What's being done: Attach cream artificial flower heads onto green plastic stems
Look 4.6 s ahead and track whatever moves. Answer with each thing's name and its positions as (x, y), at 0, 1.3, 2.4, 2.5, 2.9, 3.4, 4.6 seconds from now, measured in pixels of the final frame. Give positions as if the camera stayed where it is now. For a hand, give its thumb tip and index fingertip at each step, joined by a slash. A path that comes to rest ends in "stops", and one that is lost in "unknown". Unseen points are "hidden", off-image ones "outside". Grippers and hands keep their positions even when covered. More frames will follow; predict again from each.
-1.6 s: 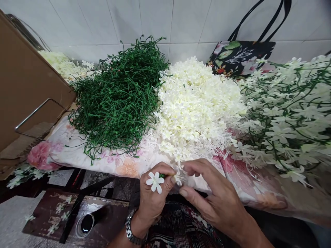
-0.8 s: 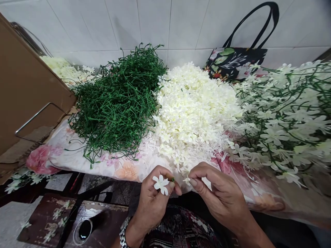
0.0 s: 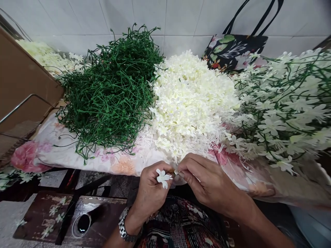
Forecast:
green stem with cream flower: (165, 177) (162, 173) (162, 171) (163, 172) (162, 172) (163, 173) (160, 183)
left hand: (173, 176)/(176, 180) (172, 173)/(174, 176) (173, 173)/(175, 174) (175, 174)/(174, 180) (172, 173)/(172, 181) (170, 170)/(171, 178) (164, 175)/(171, 180)
right hand: (184, 169)/(180, 176) (185, 174)/(179, 177) (183, 170)/(177, 174) (183, 172)/(177, 175) (184, 172)/(180, 177) (179, 169)/(175, 174) (178, 173)/(174, 176)

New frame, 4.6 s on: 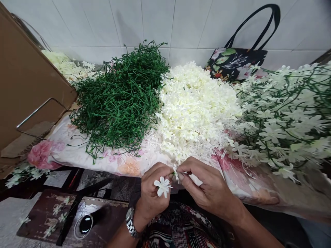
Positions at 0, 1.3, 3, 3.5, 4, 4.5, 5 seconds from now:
green stem with cream flower: (165, 183) (164, 169) hidden hidden hidden hidden hidden
cream flower head: hidden hidden hidden hidden hidden (192, 163) (186, 168)
left hand: (170, 176)/(176, 181) (176, 173)/(173, 176) (179, 169)/(183, 172) (179, 169)/(187, 171) (180, 167)/(188, 170) (188, 163)/(193, 167) (191, 166)/(183, 167)

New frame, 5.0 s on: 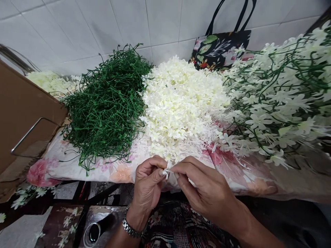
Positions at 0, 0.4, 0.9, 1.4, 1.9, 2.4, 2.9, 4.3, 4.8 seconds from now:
cream flower head: (167, 172) (169, 174) (167, 175) (166, 178) (162, 179) (157, 178) (161, 176) (173, 172) (174, 171)
left hand: (170, 170)/(166, 171) (166, 173)/(167, 171) (163, 174)/(167, 174) (162, 177)/(167, 177) (160, 178)/(162, 178) (158, 178)/(159, 176) (160, 176)/(164, 176) (123, 167)/(129, 161) (98, 153)/(105, 149)
right hand: (181, 173)/(170, 177) (177, 175)/(170, 179) (176, 177)/(172, 188) (173, 180)/(165, 182) (168, 179)/(162, 180) (165, 178)/(162, 181) (167, 176)/(163, 182) (176, 170)/(175, 174) unknown

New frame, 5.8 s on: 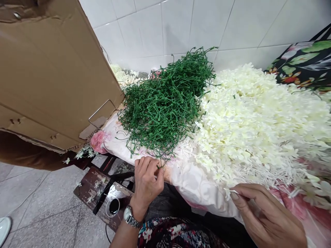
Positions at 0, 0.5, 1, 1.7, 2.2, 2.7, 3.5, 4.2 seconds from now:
cream flower head: (228, 192) (226, 192) (226, 193) (228, 192) (250, 207) (252, 213) (241, 215) (230, 209)
green plastic stem: (162, 164) (161, 163) (169, 165) (184, 176) (217, 180) (241, 195) (219, 197) (223, 204)
left hand: (158, 166)/(161, 167) (151, 164)/(158, 161) (159, 167)/(169, 165) (178, 179)/(189, 184) (210, 204)/(220, 213) (219, 204)/(246, 199) (216, 194)/(225, 202) (215, 199)/(228, 212)
right hand: (235, 196)/(233, 196) (235, 196)/(232, 196) (234, 196)/(232, 195) (235, 195)/(233, 195) (259, 202)/(255, 209) (262, 210)/(255, 214) (250, 212)/(250, 217) (240, 209)/(233, 210)

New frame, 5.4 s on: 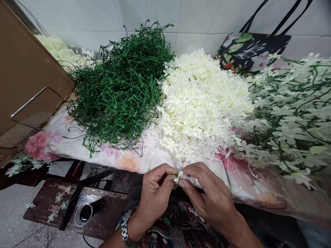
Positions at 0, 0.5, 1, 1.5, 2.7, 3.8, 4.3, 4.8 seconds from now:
cream flower head: (179, 177) (179, 177) (181, 177) (177, 174) (180, 178) (179, 169) (180, 173) (180, 174)
green plastic stem: (173, 178) (174, 178) (178, 176) (175, 174) (175, 179) (175, 171) (174, 174) (175, 175)
left hand: (178, 174)/(179, 184) (176, 173)/(178, 183) (175, 175)/(183, 182) (174, 172)/(181, 181) (174, 176)/(180, 185) (175, 169)/(180, 177) (181, 172)/(180, 178) (180, 172)/(182, 183)
right hand: (184, 179)/(180, 177) (186, 179)/(181, 179) (188, 176)/(182, 179) (184, 174)/(179, 176) (187, 177)/(182, 180) (185, 169)/(181, 172) (188, 174)/(181, 176) (186, 174)/(180, 178)

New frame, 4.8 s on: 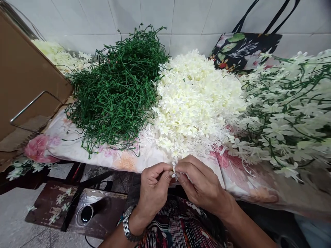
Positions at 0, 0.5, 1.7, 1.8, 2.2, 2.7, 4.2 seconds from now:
cream flower head: (174, 172) (162, 171) (168, 165) (177, 166) (186, 162) (164, 156) (157, 166)
green plastic stem: (170, 174) (173, 180) (176, 162) (180, 162) (185, 157) (174, 158) (174, 167)
cream flower head: hidden hidden hidden hidden hidden (189, 167) (184, 174)
left hand: (175, 170)/(177, 181) (165, 172)/(159, 172) (175, 164)/(181, 166) (173, 166)/(186, 164) (173, 163)/(186, 160) (184, 163)/(179, 164) (188, 172)/(181, 170)
right hand: (180, 172)/(174, 176) (186, 183)/(179, 183) (209, 155)/(207, 162) (211, 158)/(208, 164) (208, 157)/(206, 163) (210, 165)/(206, 170) (192, 174)/(187, 174)

